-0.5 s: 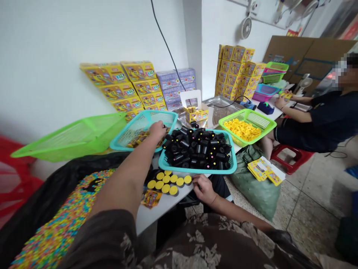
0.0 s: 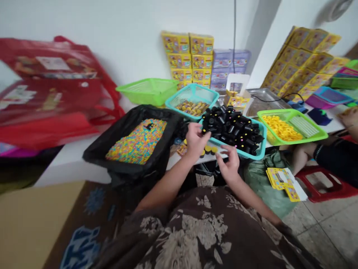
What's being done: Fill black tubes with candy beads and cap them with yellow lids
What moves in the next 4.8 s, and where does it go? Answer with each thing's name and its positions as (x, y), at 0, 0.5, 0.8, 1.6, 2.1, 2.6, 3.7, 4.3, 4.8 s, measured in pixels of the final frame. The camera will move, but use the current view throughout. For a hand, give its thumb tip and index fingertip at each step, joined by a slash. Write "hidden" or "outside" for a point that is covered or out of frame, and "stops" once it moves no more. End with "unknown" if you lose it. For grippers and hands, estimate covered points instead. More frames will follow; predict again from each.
black tube: (202, 132) (163, 135) (149, 151) (182, 152) (214, 164) stops
left hand: (209, 130)/(202, 126) (169, 160)/(164, 158) (170, 168)/(169, 168) (188, 160)/(180, 151) (218, 168)/(214, 160) (221, 170)/(216, 161) (221, 171)/(216, 165) (216, 160)/(214, 165) (220, 167)/(215, 164)
right hand: (216, 154)/(219, 147) (163, 141)/(156, 135) (152, 151)/(147, 155) (175, 161)/(180, 153) (279, 131)/(277, 131) (280, 131)/(279, 129) (215, 160)/(218, 165) (214, 157)/(217, 161) (214, 156)/(217, 163)

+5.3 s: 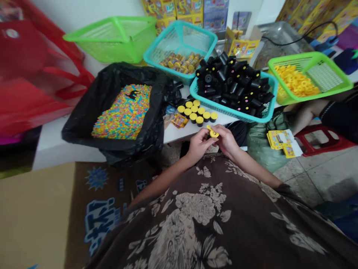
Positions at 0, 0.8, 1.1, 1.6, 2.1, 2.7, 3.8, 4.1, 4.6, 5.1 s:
right hand: (210, 126)/(214, 132) (211, 124)/(216, 132) (213, 127)/(213, 134) (212, 131)/(215, 134) (212, 128)/(215, 135) (206, 135)/(210, 136) (205, 134)/(209, 133) (203, 134)/(206, 133) (202, 135)/(203, 131) (208, 136)/(207, 134)

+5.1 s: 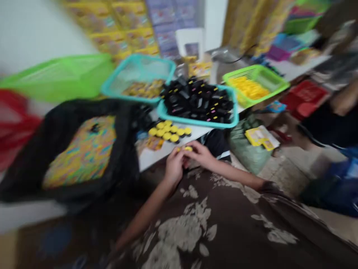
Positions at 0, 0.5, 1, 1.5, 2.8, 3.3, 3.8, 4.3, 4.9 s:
black tube: (186, 152) (186, 154) (182, 155) (183, 161) (183, 159) (183, 158) (186, 159) (184, 156) (182, 142)
yellow lid: (188, 149) (187, 152) (183, 153) (183, 159) (184, 156) (183, 153) (185, 155) (183, 153) (182, 139)
left hand: (189, 149)/(184, 153) (183, 146)/(183, 154) (180, 148)/(180, 154) (181, 152)/(183, 156) (182, 156)/(183, 158) (178, 148)/(185, 155) (186, 157)/(183, 156) (178, 152)/(179, 154) (185, 152)/(183, 147)
right hand: (182, 153)/(183, 151) (184, 149)/(185, 149) (180, 149)/(184, 149) (181, 155)/(180, 153) (180, 160)/(181, 158) (179, 167)/(175, 154) (182, 165)/(181, 158) (179, 161)/(180, 156) (184, 144)/(181, 141)

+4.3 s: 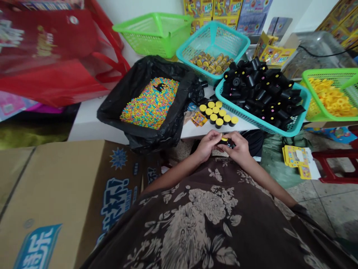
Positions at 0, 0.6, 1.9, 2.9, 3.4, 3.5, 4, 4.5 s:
black tube: (225, 142) (225, 128) hidden hidden (225, 122) stops
yellow lid: (224, 139) (225, 125) hidden hidden (225, 120) stops
black tube: hidden hidden (163, 103) (206, 128) (226, 139) (226, 138) (224, 140) (224, 137)
left hand: (225, 136)/(221, 138) (227, 139)/(225, 133) (210, 134)/(209, 137) (212, 136)/(202, 123) (232, 143)/(227, 136) (233, 143)/(226, 137) (232, 145)/(224, 138) (232, 143)/(225, 135)
right hand: (218, 145)/(221, 140) (226, 131)/(225, 126) (166, 109)/(161, 103) (199, 137)/(203, 130) (316, 104)/(313, 104) (313, 103)/(310, 105) (318, 104)/(327, 102) (249, 127)/(247, 125)

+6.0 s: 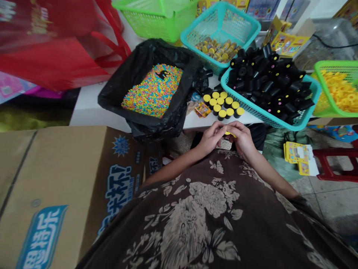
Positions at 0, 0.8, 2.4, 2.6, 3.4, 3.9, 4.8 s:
black tube: (226, 134) (221, 134) (220, 131) (217, 128) (217, 116) stops
yellow lid: (227, 132) (222, 131) (224, 129) (221, 126) (217, 113) stops
black tube: hidden hidden hidden hidden hidden (303, 75) (209, 85)
left hand: (228, 128)/(225, 130) (223, 123)/(218, 131) (228, 134)/(223, 131) (225, 131)/(220, 127) (217, 122)/(209, 116) (208, 118)/(203, 123) (187, 122)/(186, 129)

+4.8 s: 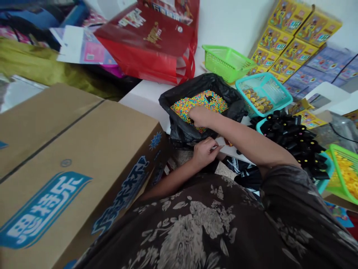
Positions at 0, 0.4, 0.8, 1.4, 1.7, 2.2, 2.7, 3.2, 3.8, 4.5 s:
black tube: (255, 128) (220, 117) (248, 156) (252, 171) (253, 169) (263, 170) (254, 168) (261, 170) (260, 172) (252, 171)
yellow lid: hidden hidden hidden hidden hidden (272, 171) (259, 168) (265, 169) (263, 171) (255, 169)
left hand: (223, 146)/(217, 151) (228, 145)/(220, 140) (247, 161)/(247, 152) (258, 180)/(252, 172) (260, 179)/(253, 169) (271, 179)/(265, 167) (263, 176)/(256, 168) (266, 172)/(257, 163) (269, 167)/(256, 163) (259, 164)/(250, 166)

